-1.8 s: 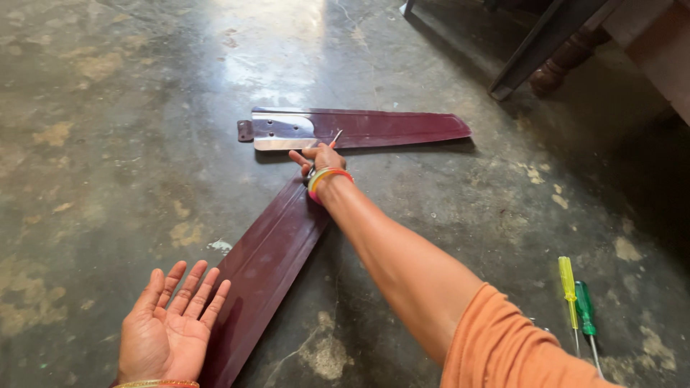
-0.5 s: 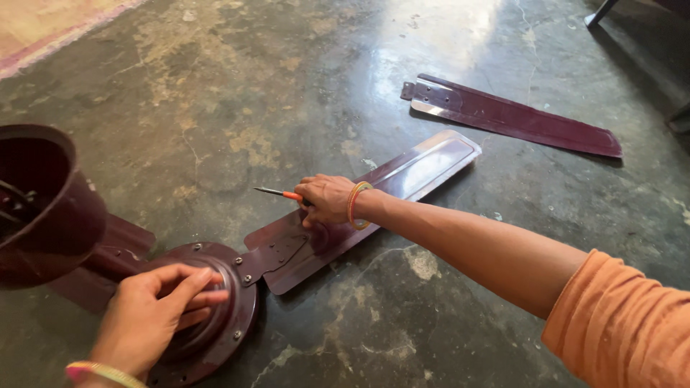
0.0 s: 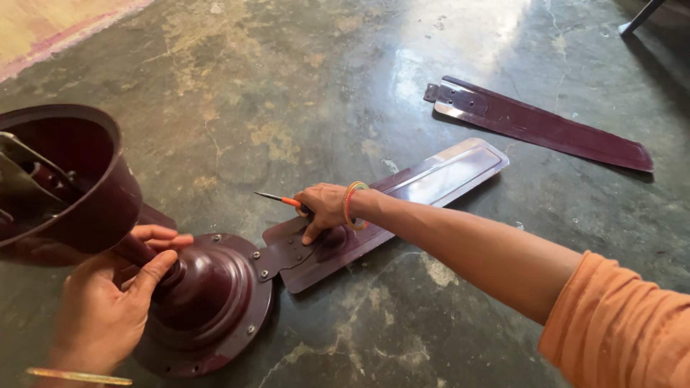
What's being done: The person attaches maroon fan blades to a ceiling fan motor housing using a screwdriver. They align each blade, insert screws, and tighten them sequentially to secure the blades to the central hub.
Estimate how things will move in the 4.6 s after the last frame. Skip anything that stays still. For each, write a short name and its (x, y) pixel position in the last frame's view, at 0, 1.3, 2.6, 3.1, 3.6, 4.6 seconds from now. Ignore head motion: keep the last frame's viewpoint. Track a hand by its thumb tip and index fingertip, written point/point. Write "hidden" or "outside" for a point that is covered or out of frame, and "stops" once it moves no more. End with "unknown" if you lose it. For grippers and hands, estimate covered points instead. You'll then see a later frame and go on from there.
maroon ceiling fan with two attached blades: (196, 289) (202, 254) (220, 273) (213, 278) (206, 252) (184, 249)
orange and black screwdriver: (289, 202) (256, 149) (314, 260) (303, 268) (310, 180) (247, 193)
left hand: (171, 249)/(173, 237) (180, 229)/(166, 216) (118, 200)/(171, 212) (130, 198)/(166, 225) (140, 237)/(180, 250) (70, 202)/(141, 187)
right hand: (307, 243)/(311, 216) (271, 176)/(272, 160) (283, 265)/(298, 274) (275, 269)/(289, 280) (326, 210)/(329, 197) (261, 182)/(257, 185)

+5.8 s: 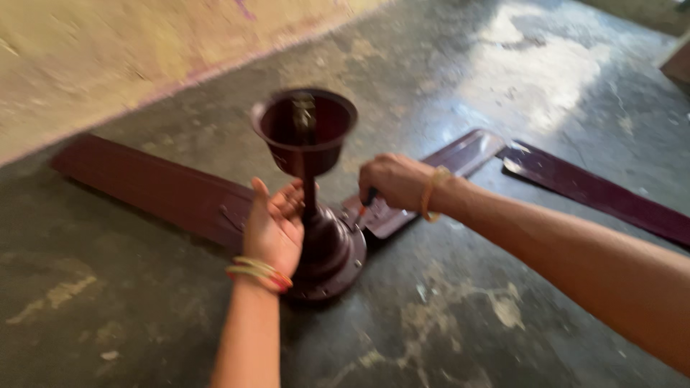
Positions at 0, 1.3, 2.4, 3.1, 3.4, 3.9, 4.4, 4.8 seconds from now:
left hand: (252, 182)/(302, 183) (242, 193)/(291, 193) (246, 185)/(296, 185) (263, 182)/(311, 189) (255, 184)/(315, 193) (264, 183)/(309, 189) (264, 181)/(310, 185) (301, 194)/(310, 187)
right hand: (384, 193)/(364, 200) (391, 198)/(374, 200) (385, 191)/(364, 195) (357, 196)/(353, 195) (356, 202)/(357, 198) (352, 205)/(359, 199) (350, 201)/(357, 200) (360, 197)/(363, 191)

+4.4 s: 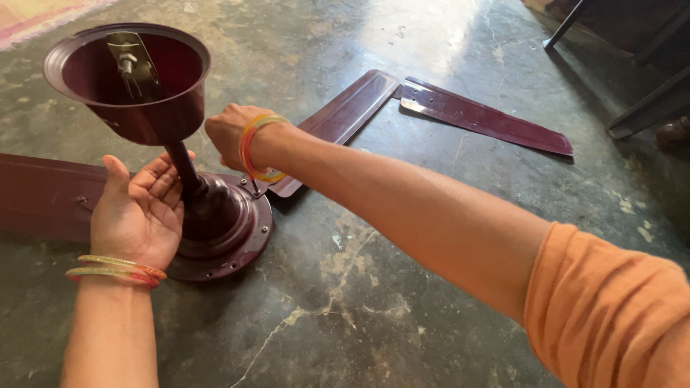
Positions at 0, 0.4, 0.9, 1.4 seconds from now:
left hand: (96, 153)/(177, 151) (162, 162)/(175, 152) stops
right hand: (234, 162)/(244, 160) (246, 155)/(250, 149) (230, 161)/(244, 155) (252, 146)/(243, 151)

